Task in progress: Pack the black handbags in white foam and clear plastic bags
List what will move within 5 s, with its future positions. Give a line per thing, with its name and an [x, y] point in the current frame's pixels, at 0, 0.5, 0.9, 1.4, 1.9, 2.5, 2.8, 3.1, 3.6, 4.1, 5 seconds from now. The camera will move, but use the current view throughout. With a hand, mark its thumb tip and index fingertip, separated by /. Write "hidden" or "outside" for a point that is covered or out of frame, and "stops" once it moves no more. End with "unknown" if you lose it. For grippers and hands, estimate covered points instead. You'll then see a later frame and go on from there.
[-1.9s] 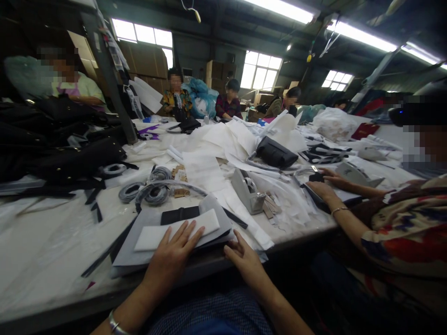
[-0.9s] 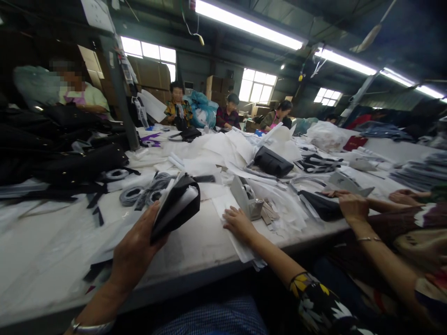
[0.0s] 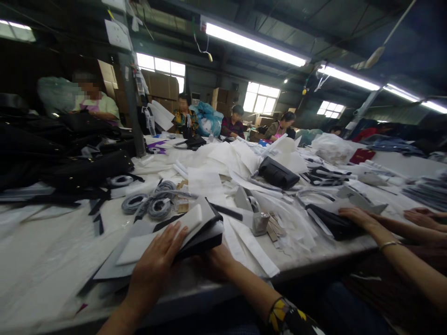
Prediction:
black handbag with white foam padding: [168, 239] [175, 250] [174, 255] [176, 255] [176, 254] [180, 252] [179, 249] stops
clear plastic strip: [225, 244] hidden hidden hidden hidden [217, 203] [221, 237] [218, 266] [216, 259] [214, 241] [211, 244]
left hand: [176, 251]/[186, 230] [188, 267]/[207, 254] [194, 271]/[210, 258] [192, 273]/[211, 259] [193, 271]/[211, 259] [188, 270]/[211, 256] [189, 265]/[211, 251] [190, 264]/[207, 249] [189, 263]/[208, 247] stops
right hand: [193, 256]/[190, 238] [212, 230]/[204, 229] [203, 216]/[206, 212] [206, 220]/[210, 215] [207, 216]/[211, 214] [210, 213]/[210, 208] [223, 236]/[212, 233] [234, 272]/[212, 252] [221, 261]/[212, 248] [218, 229]/[213, 229] [217, 249]/[210, 248]

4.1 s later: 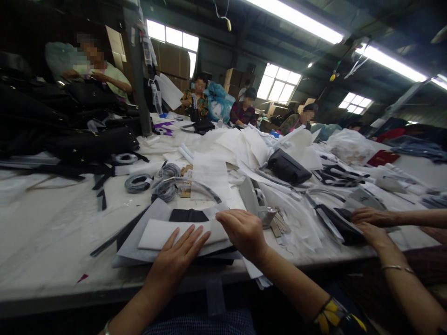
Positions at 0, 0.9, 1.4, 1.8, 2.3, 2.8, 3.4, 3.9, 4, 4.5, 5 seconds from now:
clear plastic strip: [217, 233] [213, 235] [218, 240] [216, 257] [217, 255] [218, 249] [210, 290] [210, 289] [210, 286] [213, 249] [209, 277]
left hand: [188, 250]/[208, 235] [190, 250]/[208, 235] [195, 253]/[213, 243] [195, 252]/[214, 244] [194, 257]/[215, 252] [196, 259]/[214, 250] [194, 256]/[214, 250] [192, 254]/[211, 246] [193, 254]/[210, 245] stops
right hand: [222, 221]/[216, 220] [219, 241]/[211, 239] [217, 251]/[212, 248] [206, 224]/[205, 217] [207, 222]/[210, 221] [221, 304]/[210, 294] outside outside [206, 306]/[199, 293] [200, 222]/[209, 222] [223, 300]/[209, 293]

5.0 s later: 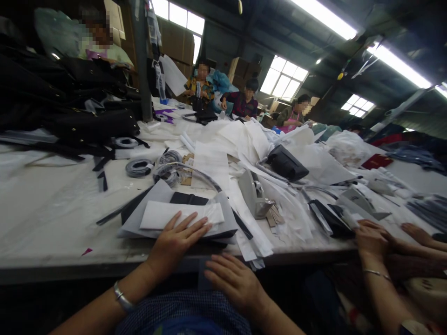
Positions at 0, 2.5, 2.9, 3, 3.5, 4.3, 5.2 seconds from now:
clear plastic strip: [208, 256] [212, 218] [212, 218] [212, 218] [213, 218] [213, 224] [212, 218]
right hand: [220, 276]/[208, 269] [264, 186]/[263, 192] unknown

